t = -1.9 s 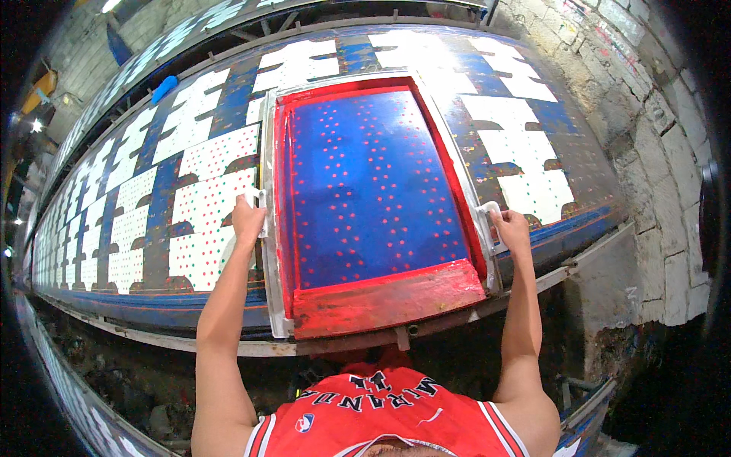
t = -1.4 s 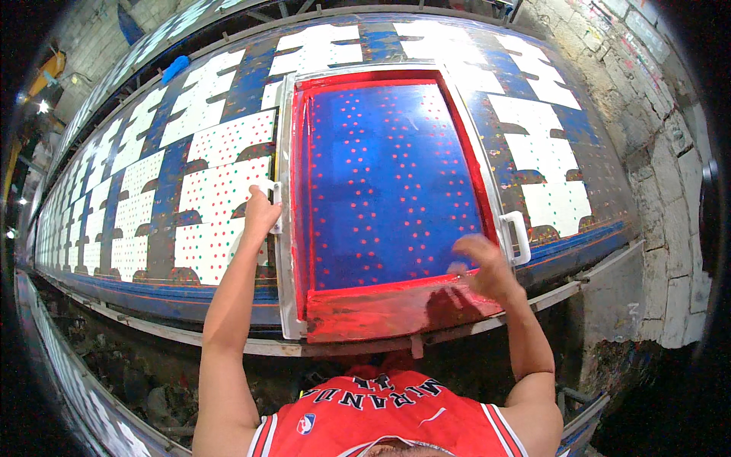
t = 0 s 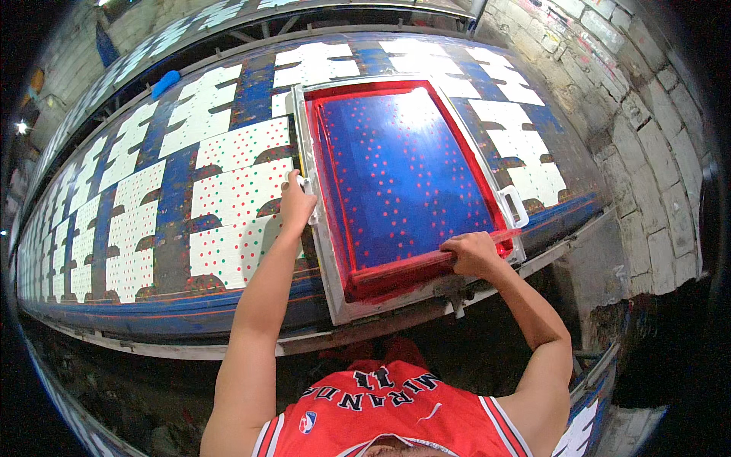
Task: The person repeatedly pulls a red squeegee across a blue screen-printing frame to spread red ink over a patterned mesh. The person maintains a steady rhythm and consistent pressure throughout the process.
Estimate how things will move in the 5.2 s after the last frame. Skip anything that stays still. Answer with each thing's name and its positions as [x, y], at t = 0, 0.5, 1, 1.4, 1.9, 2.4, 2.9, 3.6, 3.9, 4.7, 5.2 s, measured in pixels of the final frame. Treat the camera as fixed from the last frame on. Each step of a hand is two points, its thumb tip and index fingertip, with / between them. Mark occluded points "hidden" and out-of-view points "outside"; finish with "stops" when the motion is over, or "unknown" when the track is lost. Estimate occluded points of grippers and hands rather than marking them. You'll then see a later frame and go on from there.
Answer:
red squeegee: [432, 260] [439, 272] [420, 213] [393, 147] [373, 93] [371, 88] [388, 127] [430, 267] [434, 278] [426, 280] [426, 280]
left hand: [308, 197]/[295, 169] [308, 201]/[294, 175] [305, 204]/[290, 178] [304, 206]/[290, 179] [303, 210]/[288, 183] [302, 212]/[288, 185] [299, 207]/[286, 180] [299, 198]/[288, 172] [299, 198]/[288, 172] [283, 197]/[265, 188] [278, 197]/[266, 176]
right hand: [455, 261]/[445, 249] [462, 276]/[458, 267] [436, 219]/[435, 210] [404, 147]/[407, 142] [384, 93]/[385, 91] [383, 87]/[383, 84] [402, 122]/[401, 120] [448, 270]/[447, 260] [442, 296]/[448, 272] [511, 195]/[510, 192] [500, 195]/[494, 196]

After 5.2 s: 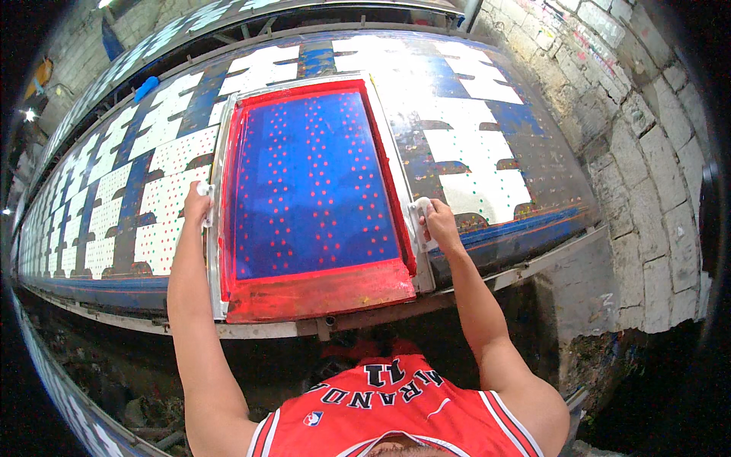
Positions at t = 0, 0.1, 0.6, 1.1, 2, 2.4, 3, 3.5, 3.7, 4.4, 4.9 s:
blue mesh screen-printing frame: [313, 189] [312, 188] [312, 183] [356, 153] [467, 162] [471, 163] [469, 169] [456, 172] stops
red squeegee: [322, 294] [322, 294] [322, 292] [368, 269] [479, 260] [481, 260] [478, 259] [480, 260] [481, 253] [487, 239] [481, 227]
left hand: [205, 199]/[199, 180] [205, 200]/[198, 180] [202, 198]/[195, 178] [227, 161]/[218, 146] [354, 160]/[346, 162] [353, 161]/[344, 161] [359, 165]/[344, 165] [363, 170]/[355, 158] [368, 168]/[359, 149] [369, 161]/[359, 151] [366, 168]/[361, 153]
right hand: [427, 206]/[422, 207] [427, 205]/[424, 205] [428, 205]/[427, 206] [480, 178]/[473, 178] [541, 189]/[538, 187] [545, 188]/[542, 185] [543, 191]/[542, 188] [529, 266]/[521, 245] [526, 256]/[519, 241] [516, 242]/[513, 233] [506, 231]/[508, 223]

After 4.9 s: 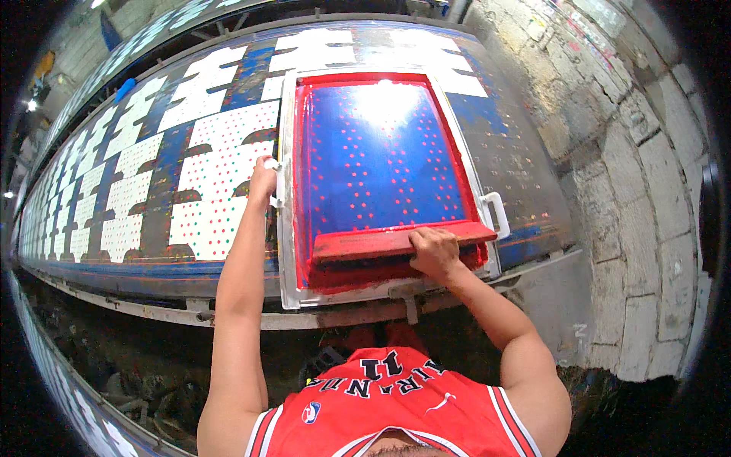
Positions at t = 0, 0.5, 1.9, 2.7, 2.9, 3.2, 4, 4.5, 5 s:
red squeegee: [404, 241] [379, 136] [359, 84] [355, 134] [360, 172] [374, 225] [390, 267] [389, 196] [365, 89]
left hand: [272, 174]/[271, 158] [270, 190]/[266, 166] [270, 193]/[263, 170] [266, 186]/[264, 166] [267, 181]/[265, 165] [268, 177]/[265, 161] [271, 174]/[268, 157] [268, 181]/[266, 160] [271, 190]/[263, 167]
right hand: [417, 252]/[418, 243] [389, 136]/[391, 129] [361, 80]/[364, 77] [359, 135]/[367, 125] [365, 173]/[370, 161] [387, 229]/[386, 219] [401, 278]/[402, 271] [400, 201]/[407, 196] [368, 87]/[373, 84]

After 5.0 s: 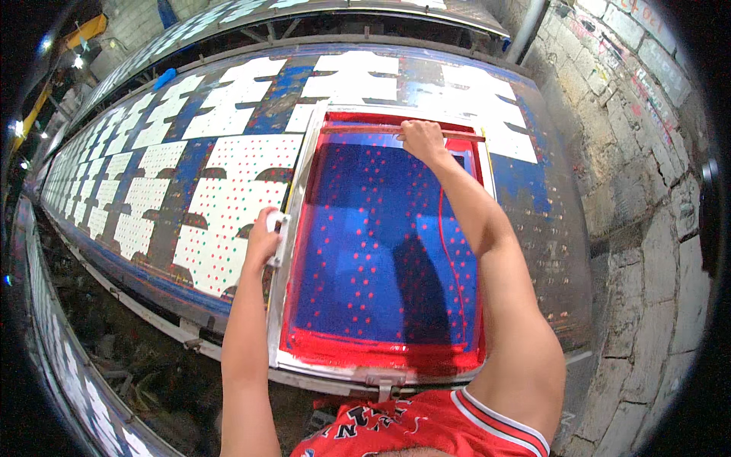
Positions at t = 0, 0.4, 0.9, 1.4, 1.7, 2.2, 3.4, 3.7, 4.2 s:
blue mesh screen-printing frame: [386, 236] [379, 229] [388, 235] [392, 235] [398, 239] [399, 243] [401, 250] [405, 244] [476, 255]
red squeegee: [402, 133] [404, 123] [406, 137] [408, 217] [402, 300] [391, 348] [385, 354] [389, 352] [434, 371]
left hand: [277, 237]/[274, 210] [276, 241]/[272, 213] [277, 240]/[274, 212] [275, 228]/[277, 204] [278, 220]/[280, 198] [281, 213]/[282, 192] [272, 225]/[271, 201] [272, 222]/[273, 200] [310, 202]/[312, 170]
right hand: [403, 136]/[409, 132] [404, 128]/[413, 122] [402, 147]/[422, 137] [400, 233]/[424, 224] [408, 321]/[416, 312] [382, 379]/[402, 367] [509, 300]/[506, 304] [520, 293]/[519, 297] [569, 319]/[565, 320]

